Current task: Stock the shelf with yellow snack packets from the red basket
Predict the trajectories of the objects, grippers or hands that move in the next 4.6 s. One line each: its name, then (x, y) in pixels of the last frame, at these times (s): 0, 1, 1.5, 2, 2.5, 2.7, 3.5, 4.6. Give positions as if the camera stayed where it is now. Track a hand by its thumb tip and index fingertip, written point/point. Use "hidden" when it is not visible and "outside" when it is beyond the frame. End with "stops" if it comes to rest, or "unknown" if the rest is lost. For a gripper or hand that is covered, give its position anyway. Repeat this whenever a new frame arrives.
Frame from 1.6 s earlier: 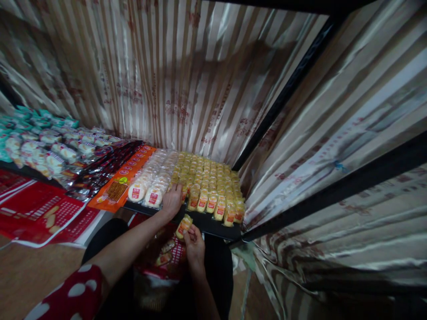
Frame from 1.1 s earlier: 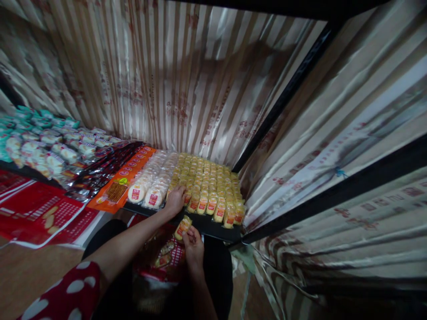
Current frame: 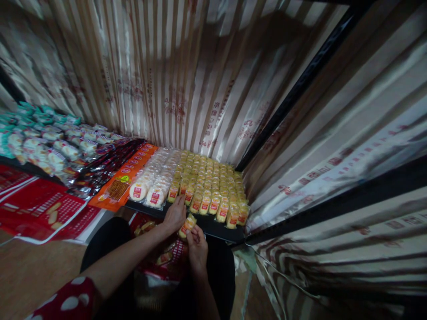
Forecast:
yellow snack packet: (187, 227) (184, 209) (175, 203) (176, 201) (178, 198) (179, 196) (182, 194) (182, 193)
left hand: (184, 205)/(187, 196) (178, 214)/(179, 203) (174, 209)/(174, 203) (175, 208)/(174, 202) (177, 204)/(175, 196) (177, 202)/(176, 196) (180, 200)/(181, 195) (185, 208)/(189, 201)
right hand: (188, 230)/(190, 224) (185, 216)/(189, 209) (187, 201)/(184, 192) (186, 196)/(184, 192) (188, 197)/(185, 193) (189, 197)/(185, 194) (192, 197)/(190, 188) (199, 216)/(196, 203)

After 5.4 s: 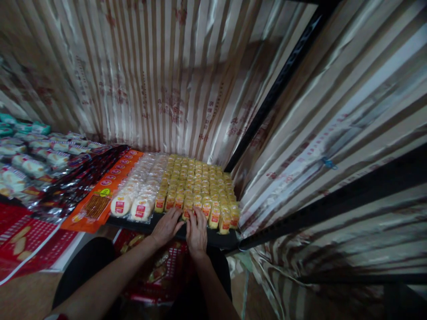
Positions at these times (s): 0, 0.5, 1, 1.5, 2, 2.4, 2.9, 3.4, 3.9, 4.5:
left hand: (182, 222)/(184, 214) (184, 214)/(184, 211) (184, 216)/(185, 214) (181, 215)/(187, 211) (194, 201)/(195, 189) (197, 196)/(193, 185) (197, 189)/(194, 181) (189, 227)/(197, 228) (201, 243)/(212, 240) (211, 238)/(219, 225)
right hand: (190, 220)/(188, 210) (191, 217)/(188, 208) (190, 215)/(188, 207) (188, 215)/(188, 208) (192, 217)/(188, 210) (191, 216)/(189, 211) (191, 216)/(188, 212) (193, 221)/(186, 213) (216, 238)/(215, 225) (222, 236)/(223, 222)

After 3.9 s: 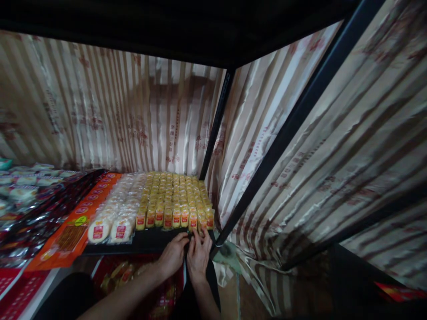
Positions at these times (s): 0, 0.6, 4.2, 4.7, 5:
left hand: (182, 247)/(192, 242) (191, 242)/(197, 229) unknown
right hand: (195, 240)/(193, 228) (200, 237)/(201, 224) (148, 265)/(150, 262) (151, 270)/(150, 276) (155, 269)/(159, 261)

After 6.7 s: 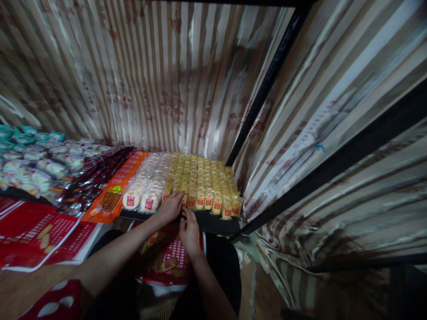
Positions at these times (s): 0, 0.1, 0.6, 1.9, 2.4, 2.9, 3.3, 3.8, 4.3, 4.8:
yellow snack packet: hidden hidden hidden hidden hidden hidden (169, 247) (173, 222) (173, 199) (173, 200)
left hand: (181, 202)/(186, 194) (181, 200)/(186, 193) (178, 210)/(185, 200) unknown

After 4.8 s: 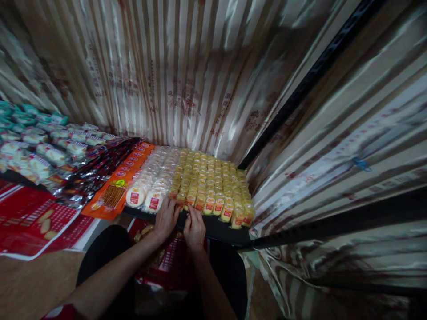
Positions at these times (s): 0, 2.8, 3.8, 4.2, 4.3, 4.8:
yellow snack packet: hidden hidden (177, 248) (186, 243) (189, 241) (211, 224)
left hand: (177, 206)/(179, 205) (172, 246)/(174, 240) (169, 250)/(171, 237) (181, 253)/(181, 238) (185, 254)/(188, 241) (208, 234)/(209, 222)
right hand: (191, 218)/(189, 204) (172, 250)/(172, 245) (182, 257)/(186, 252) (197, 245)/(198, 236) (201, 243)/(203, 233) (215, 233)/(217, 224)

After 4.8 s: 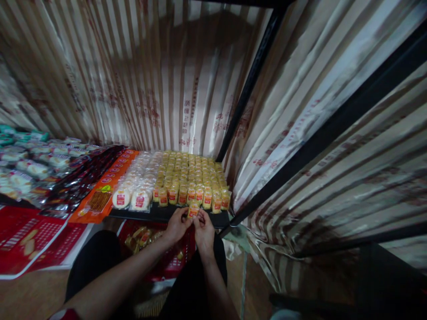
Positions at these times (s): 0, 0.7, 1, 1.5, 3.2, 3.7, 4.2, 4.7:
yellow snack packet: (193, 212) (197, 203) stops
yellow snack packet: hidden hidden hidden hidden hidden hidden (162, 241) (175, 220)
left hand: (190, 219)/(191, 210) (192, 208)/(193, 207) stops
right hand: (196, 217)/(197, 210) (202, 208)/(202, 204) (204, 212)/(201, 206) (204, 213)/(201, 203) unknown

